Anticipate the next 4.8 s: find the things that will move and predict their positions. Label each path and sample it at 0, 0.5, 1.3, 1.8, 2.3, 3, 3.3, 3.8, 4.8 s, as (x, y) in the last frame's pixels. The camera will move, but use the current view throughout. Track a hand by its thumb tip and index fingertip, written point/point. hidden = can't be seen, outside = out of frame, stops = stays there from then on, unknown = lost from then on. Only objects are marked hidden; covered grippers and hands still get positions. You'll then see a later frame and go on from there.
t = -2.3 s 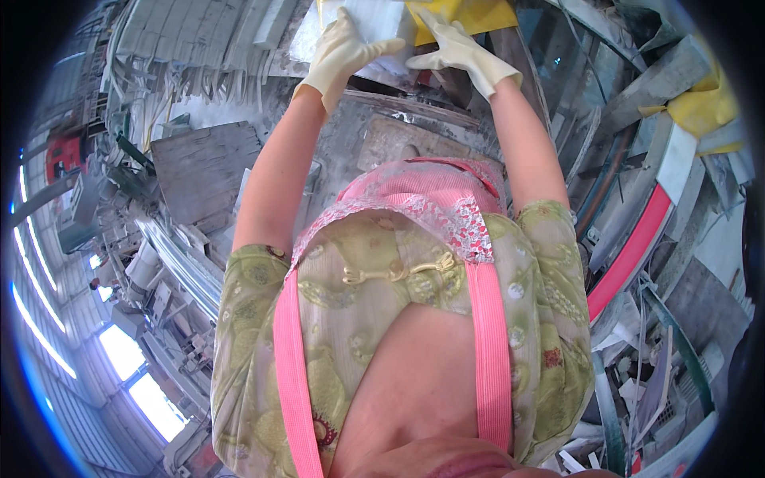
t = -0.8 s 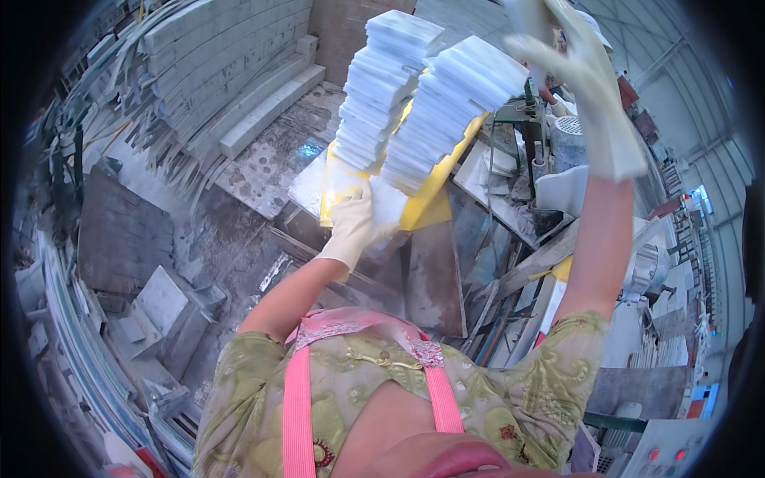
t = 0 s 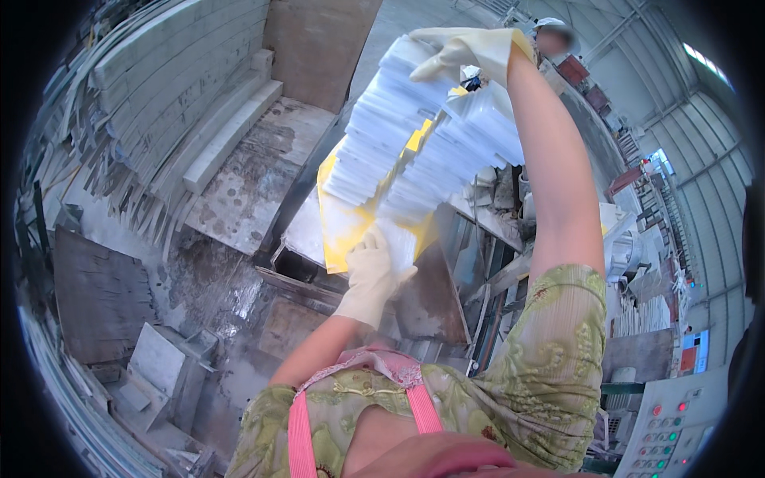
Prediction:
stack of white marble tiles: (390, 245) (383, 244) (368, 246) (357, 248) (269, 264) (201, 188) (182, 156) (180, 104) (250, 71)
left hand: (411, 274)/(371, 227) (398, 268)/(355, 219) (392, 257)/(348, 232) (361, 253)/(332, 233) (253, 268)/(266, 253) (192, 193)/(188, 181) (173, 154)/(183, 150) (168, 96)/(181, 102) (226, 90)/(221, 92)
right hand: (421, 76)/(413, 40) (517, 212)/(505, 206) (360, 287)/(371, 280) (382, 267)/(379, 252) (283, 262)/(283, 245) (202, 185)/(201, 184) (183, 142)/(184, 149) (181, 96)/(183, 103) (249, 75)/(259, 64)

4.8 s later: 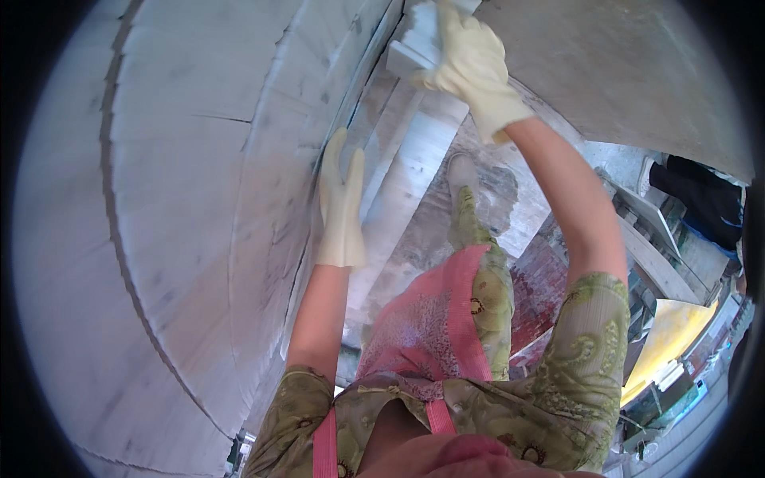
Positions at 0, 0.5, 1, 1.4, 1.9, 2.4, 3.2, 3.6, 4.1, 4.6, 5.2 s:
stack of white marble tiles: (418, 42) (409, 30) (406, 36) (423, 42) (418, 38) (399, 37) (414, 40) stops
left hand: (360, 154)/(340, 132) (368, 170)/(340, 137) (357, 164)/(342, 136) (347, 152)/(347, 138) (335, 157)/(345, 149) (338, 158)/(349, 148) (318, 142)/(343, 120) (328, 149)/(343, 130) (323, 146)/(345, 134) (322, 146)/(350, 134) (322, 142)/(339, 120)
right hand: (421, 66)/(446, 13) (424, 47)/outside (420, 18)/outside (457, 17)/outside (440, 22)/(474, 3) (402, 2)/outside outside outside (537, 70)/(546, 62) (503, 33)/(463, 31) (460, 74)/(479, 54)

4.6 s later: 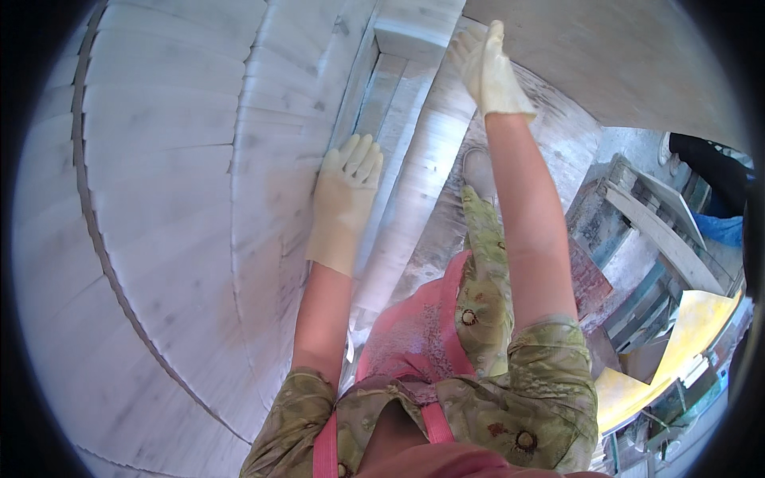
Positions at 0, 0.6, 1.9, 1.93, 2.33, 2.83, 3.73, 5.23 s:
left hand: (329, 152)/(357, 137) (328, 149)/(344, 125) (335, 173)/(349, 149) (336, 182)/(351, 157) (330, 280)/(330, 263) (329, 311)/(329, 310) (358, 377)/(362, 360) (372, 224)/(357, 199)
right hand: (501, 19)/(462, 22) (461, 66)/(480, 44) (393, 46)/outside (393, 45)/outside (366, 54)/(367, 9) (471, 371)/(473, 370) (488, 393)/(485, 387) (411, 50)/(445, 29)

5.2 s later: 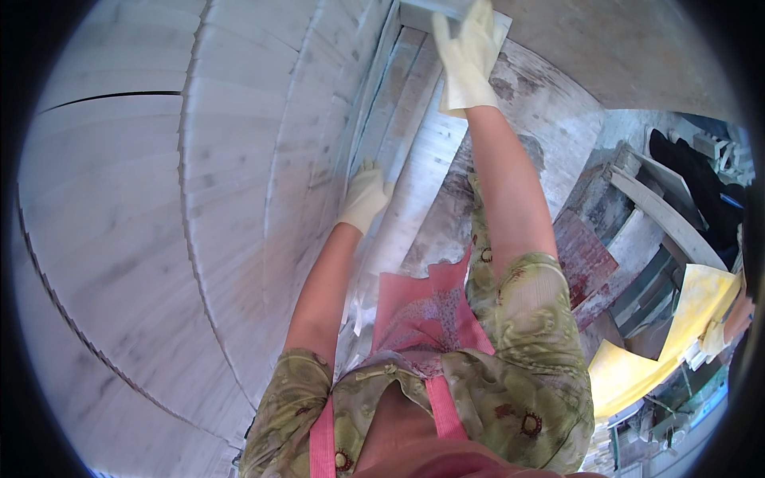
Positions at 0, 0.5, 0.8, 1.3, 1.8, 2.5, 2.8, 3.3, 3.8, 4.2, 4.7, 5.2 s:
left hand: (388, 185)/(374, 163) (383, 181)/(373, 164) (382, 180)/(374, 163) (384, 182)/(374, 165) (385, 180)/(371, 161) (376, 169)/(373, 161) (391, 245)/(395, 230) (452, 419)/(436, 410) (498, 437)/(490, 431) (535, 433)/(529, 428) (546, 436)/(542, 430) (567, 448)/(573, 440)
right hand: (430, 24)/(459, 9) (404, 19)/outside (430, 39)/(444, 33) (428, 10)/(448, 24) (434, 0)/(448, 15) (503, 111)/(522, 88) (479, 325)/(475, 325) (436, 370)/(438, 366) (513, 433)/(515, 433) (561, 425)/(571, 435) (573, 428)/(584, 433) (574, 437)/(587, 447)

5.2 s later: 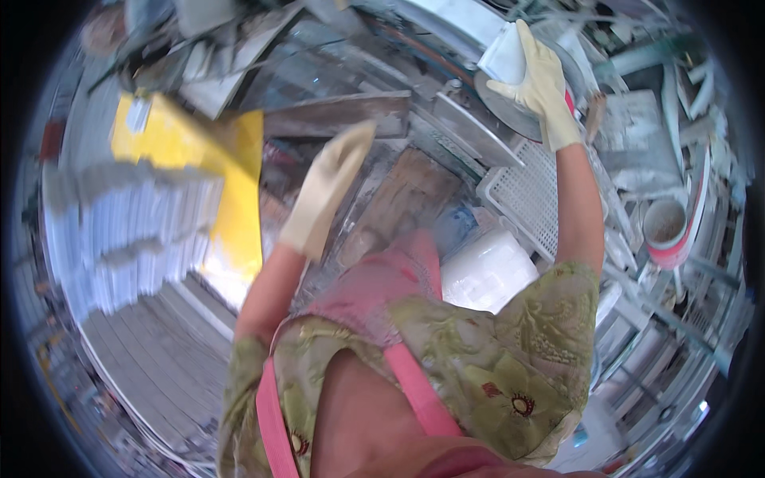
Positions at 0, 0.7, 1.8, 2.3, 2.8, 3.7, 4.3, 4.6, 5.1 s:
small stack of white marble tiles: (504, 57) (254, 154) (276, 94) (297, 105) (244, 216) (231, 245) (235, 247) (236, 247) (225, 242)
white square marble tiles: hidden hidden hidden hidden hidden (527, 75) (504, 44) (501, 46) (507, 22)
left hand: (361, 149)/(366, 131) (236, 194)/(243, 156) (254, 112)/(261, 96) (272, 122)/(286, 101) (228, 220)/(232, 217) (219, 243)/(229, 253) (224, 249)/(233, 250) (226, 250)/(234, 247) (216, 246)/(227, 249)
right hand: (490, 82)/(519, 23) (264, 181)/(203, 142) (306, 44)/(289, 26) (280, 77)/(263, 73) (500, 63)/(496, 52) (548, 87)/(544, 58) (525, 62)/(523, 38) (499, 68)/(498, 40) (496, 24)/(497, 12)

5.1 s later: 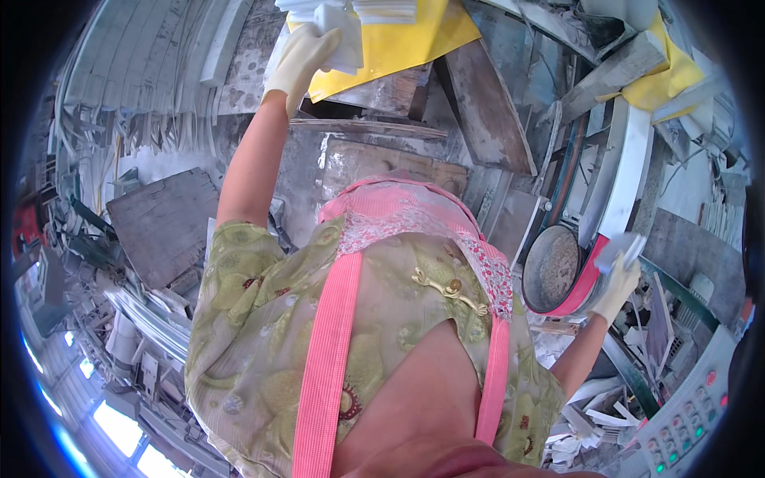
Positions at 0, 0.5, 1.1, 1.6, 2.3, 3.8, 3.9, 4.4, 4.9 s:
small stack of white marble tiles: (341, 41) (359, 59) (340, 52) (342, 53) (354, 52) (347, 72) (345, 69) (345, 68) (339, 63)
white square marble tiles: (619, 251) (386, 37) hidden hidden hidden hidden hidden hidden hidden
white square marble tiles: hidden hidden (611, 233) (617, 208) (638, 167) (344, 41) (341, 39) (342, 39) hidden
left hand: (340, 36)/(334, 45) (356, 49)/(343, 38) (349, 33)/(327, 28) (350, 37)/(330, 25) (363, 50)/(333, 50) (362, 53)/(323, 55) (362, 52)/(323, 55) (347, 59)/(338, 52) (345, 50)/(310, 48)
right hand: (617, 244)/(625, 242) (374, 44)/(379, 42) (600, 240)/(622, 230) (607, 222)/(624, 211) (622, 170)/(625, 171) (366, 90)/(368, 24) (360, 86)/(368, 10) (342, 92)/(365, 28) (501, 99)/(513, 84)

